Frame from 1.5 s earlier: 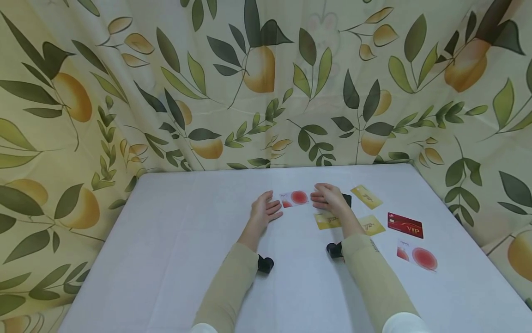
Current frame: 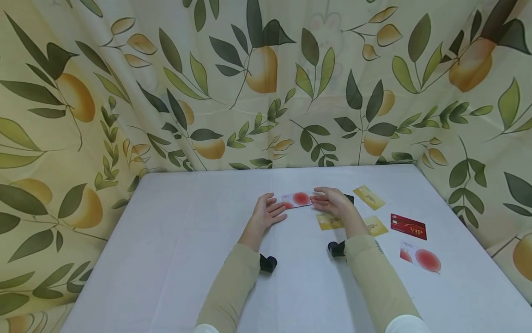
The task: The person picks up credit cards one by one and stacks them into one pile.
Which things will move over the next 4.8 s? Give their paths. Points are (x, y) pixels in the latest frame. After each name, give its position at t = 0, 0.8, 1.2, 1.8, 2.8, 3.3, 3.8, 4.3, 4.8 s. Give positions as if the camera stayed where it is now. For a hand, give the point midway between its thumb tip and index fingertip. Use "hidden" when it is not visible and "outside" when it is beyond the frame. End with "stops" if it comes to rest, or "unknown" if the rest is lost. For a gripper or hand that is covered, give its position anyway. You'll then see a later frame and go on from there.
white card with pink circles: (297, 200) (294, 202) (294, 202) (288, 205) (273, 226) (270, 231) stops
left hand: (284, 196) (286, 198) (290, 202) (284, 206) (269, 227) stops
right hand: (326, 189) (322, 195) (318, 198) (312, 202) (297, 224) (294, 230) stops

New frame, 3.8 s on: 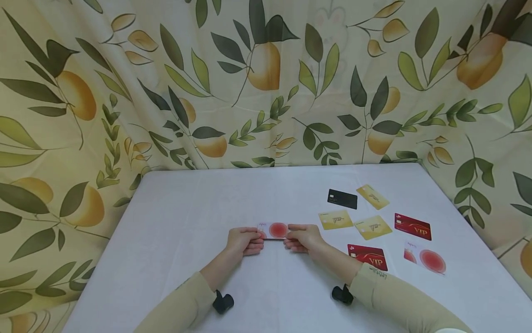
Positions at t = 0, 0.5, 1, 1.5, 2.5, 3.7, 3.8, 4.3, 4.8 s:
left hand: (270, 232) (269, 230) (270, 231) (271, 231) (270, 229) (320, 234) (325, 235) (347, 243) (359, 248)
right hand: (296, 231) (296, 230) (296, 231) (295, 231) (295, 231) (375, 222) (384, 224) (399, 241) (397, 242)

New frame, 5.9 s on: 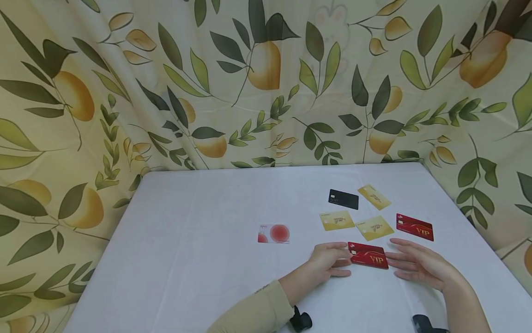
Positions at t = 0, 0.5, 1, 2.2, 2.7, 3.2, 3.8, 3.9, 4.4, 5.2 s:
red VIP card: (368, 255) (367, 253) (363, 252) (348, 235) (329, 224) (307, 221) (283, 227) (281, 228) (275, 230) (274, 233)
left hand: (358, 248) (358, 244) (357, 244) (341, 232) (322, 222) (301, 221) (278, 227) (275, 227) (270, 230) (270, 232)
right hand: (397, 240) (403, 241) (398, 244) (373, 231) (356, 221) (333, 217) (308, 223) (305, 224) (298, 227) (297, 230)

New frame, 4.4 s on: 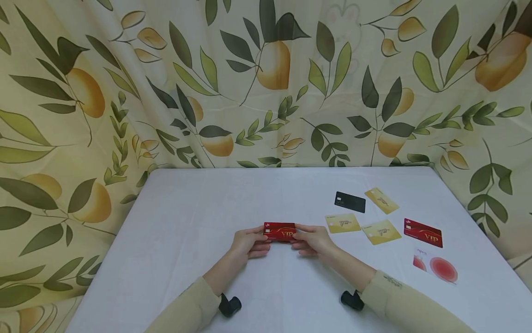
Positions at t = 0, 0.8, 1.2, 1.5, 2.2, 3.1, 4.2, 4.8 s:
left hand: (275, 231) (274, 233) (274, 232) (275, 232) (274, 232) (273, 229) (325, 218) (332, 220)
right hand: (304, 229) (302, 231) (301, 231) (301, 232) (301, 233) (316, 224) (374, 208) (373, 210)

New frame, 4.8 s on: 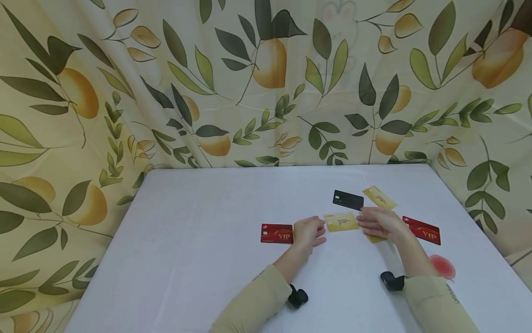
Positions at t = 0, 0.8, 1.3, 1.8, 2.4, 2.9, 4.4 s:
gold VIP card: (341, 222) (339, 221) (338, 222) (337, 221) (336, 222) (333, 223) (298, 219)
left hand: (330, 219) (330, 218) (327, 218) (325, 216) (324, 217) (325, 219) (292, 218)
right hand: (372, 208) (369, 210) (369, 209) (365, 208) (364, 213) (357, 217) (323, 218)

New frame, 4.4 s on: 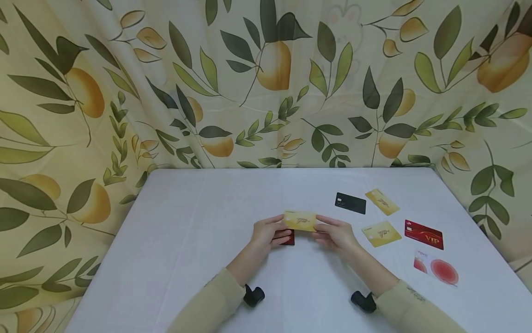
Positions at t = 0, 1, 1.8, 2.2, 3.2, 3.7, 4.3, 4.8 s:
gold VIP card: (300, 221) (279, 230) stops
left hand: (294, 220) (275, 230) (274, 233) (274, 234) (273, 235) (274, 234) (292, 217) (319, 203)
right hand: (325, 220) (304, 229) (301, 233) (300, 233) (302, 233) (307, 227) (345, 210) (368, 201)

